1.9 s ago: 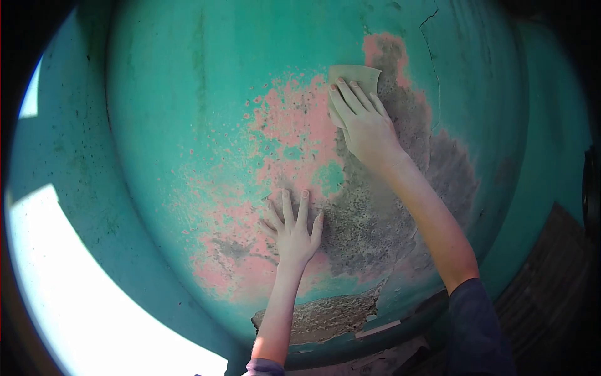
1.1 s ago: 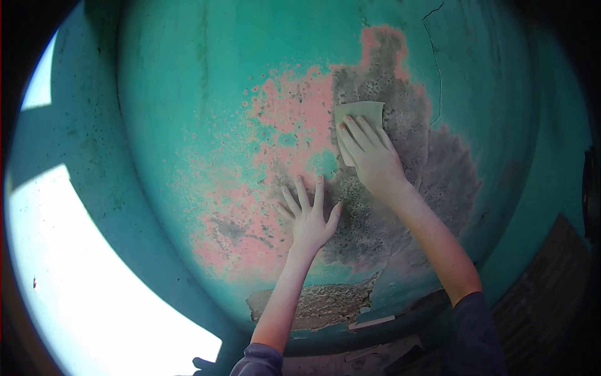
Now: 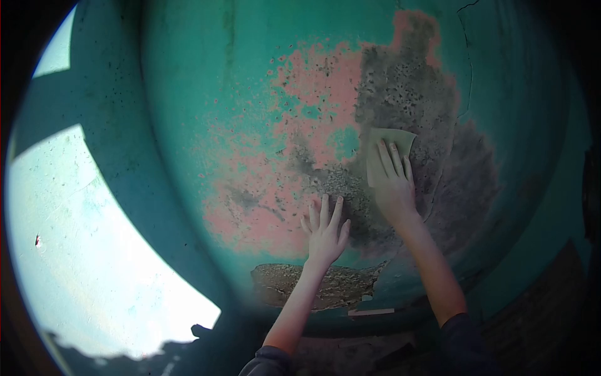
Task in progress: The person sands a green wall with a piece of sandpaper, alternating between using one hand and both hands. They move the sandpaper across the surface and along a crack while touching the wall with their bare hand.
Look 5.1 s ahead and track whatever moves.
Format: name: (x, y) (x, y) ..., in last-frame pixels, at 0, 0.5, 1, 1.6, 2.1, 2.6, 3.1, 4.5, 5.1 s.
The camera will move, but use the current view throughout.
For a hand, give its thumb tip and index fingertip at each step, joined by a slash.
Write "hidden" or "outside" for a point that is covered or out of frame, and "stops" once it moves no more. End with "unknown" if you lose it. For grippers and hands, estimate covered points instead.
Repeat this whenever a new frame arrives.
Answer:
pale green sandpaper sheet: (389, 153) (348, 200) (331, 183) (335, 199) (302, 183) (309, 199) (301, 210) (253, 233) (279, 249)
left hand: (348, 224)/(340, 199) (302, 207)/(291, 186) (301, 212)/(293, 191) (301, 217)/(293, 196) (312, 223)/(295, 186) (327, 212)/(307, 189) (321, 215)/(300, 202) (277, 231)/(258, 224) (297, 246)/(279, 242)
right hand: (381, 176)/(373, 148) (338, 212)/(334, 187) (320, 200)/(316, 175) (323, 214)/(320, 191) (310, 213)/(298, 195) (349, 196)/(335, 181) stops

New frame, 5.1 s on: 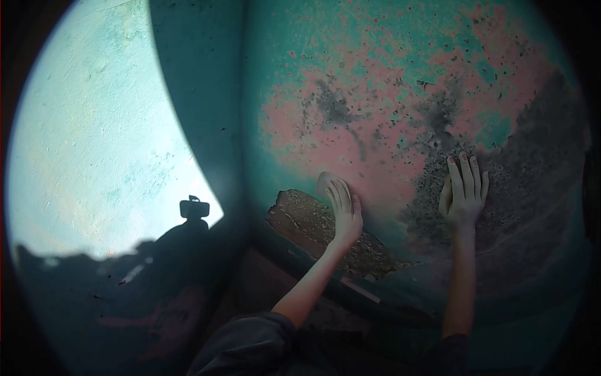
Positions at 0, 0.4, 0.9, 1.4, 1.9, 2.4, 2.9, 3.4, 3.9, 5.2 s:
pale green sandpaper sheet: (332, 188) (319, 181) (338, 202) (357, 214) (371, 225) (383, 235) (395, 236) (386, 221) (373, 203) (381, 237)
left hand: (355, 196)/(336, 180) (344, 188)/(323, 173) (361, 205)/(338, 193) (381, 219)/(360, 205) unknown

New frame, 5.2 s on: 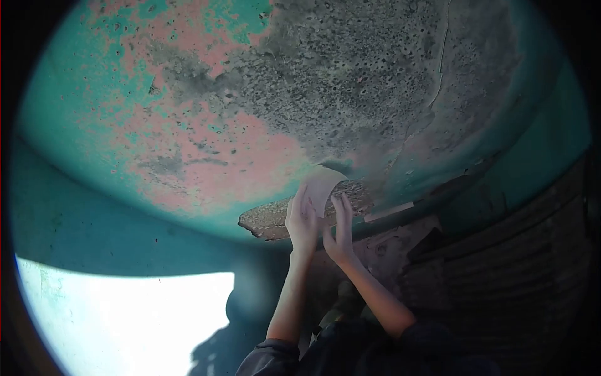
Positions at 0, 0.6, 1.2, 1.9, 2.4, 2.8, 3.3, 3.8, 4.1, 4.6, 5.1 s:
pale green sandpaper sheet: (321, 188) (344, 172) (389, 158) (435, 144) (461, 136) (475, 126) (465, 136) (459, 138) (455, 140) (435, 146) (413, 153)
left hand: (308, 202)/(303, 184) (315, 188)/(304, 161) (314, 164)/(287, 140) (394, 150)/(381, 113) (416, 134)/(408, 100) unknown
right hand: (323, 221)/(335, 198) (312, 185)/(336, 166) (354, 167)/(378, 151) (410, 149)/(429, 139) (436, 139)/(456, 132) (451, 128)/(470, 122) (449, 139)/(462, 132) (435, 143)/(452, 134) (439, 144)/(453, 136) unknown

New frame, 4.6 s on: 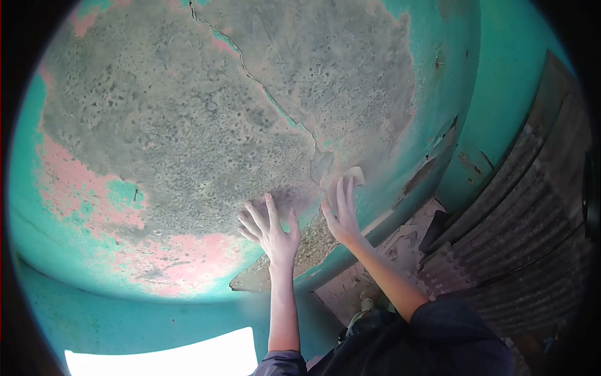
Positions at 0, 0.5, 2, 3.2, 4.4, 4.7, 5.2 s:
pale green sandpaper sheet: (354, 172) (333, 191) (249, 179) (306, 61) outside outside outside

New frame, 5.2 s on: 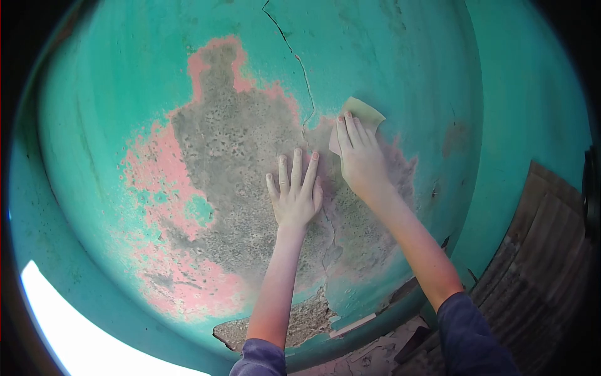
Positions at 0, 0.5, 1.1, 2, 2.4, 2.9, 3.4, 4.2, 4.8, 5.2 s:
pale green sandpaper sheet: (356, 124) (356, 134) (357, 148) (353, 127) (342, 114) (336, 145) (338, 133) (336, 117) (340, 143) (334, 135)
left hand: (315, 184)/(316, 155) (315, 184)/(316, 155) (314, 187)/(315, 161) (321, 209)/(318, 183) (322, 218)/(321, 191) (325, 219)/(321, 192) (319, 200)/(309, 169) unknown
right hand: (348, 149)/(344, 120) (348, 155)/(342, 126) (350, 168)/(344, 139) (345, 155)/(339, 126) (334, 143)/(326, 114) (330, 169)/(321, 140) (332, 159)/(322, 130) (334, 145)/(321, 116) (338, 169)/(324, 141) (329, 162)/(317, 133)

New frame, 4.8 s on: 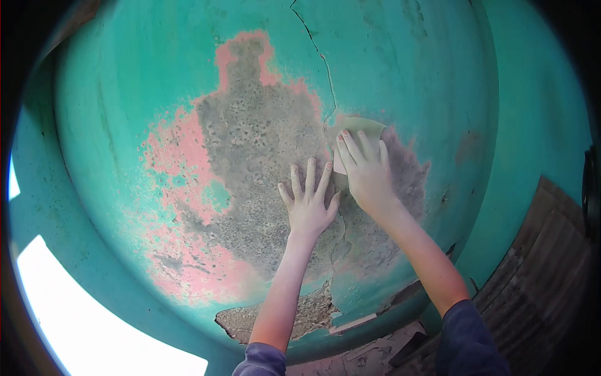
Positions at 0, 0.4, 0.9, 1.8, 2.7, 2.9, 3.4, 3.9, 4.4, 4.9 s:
pale green sandpaper sheet: (358, 142) (353, 133) (352, 131) (349, 121) (345, 144) (347, 118) (297, 190) (269, 223) (257, 250) (231, 238)
right hand: (355, 166)/(343, 138) (346, 159)/(337, 130) (345, 159)/(336, 130) (343, 147)/(334, 117) (335, 172)/(330, 141) (337, 144)/(331, 112) (295, 213)/(277, 190) (272, 243)/(254, 224) (257, 264)/(243, 245) (232, 256)/(220, 235)

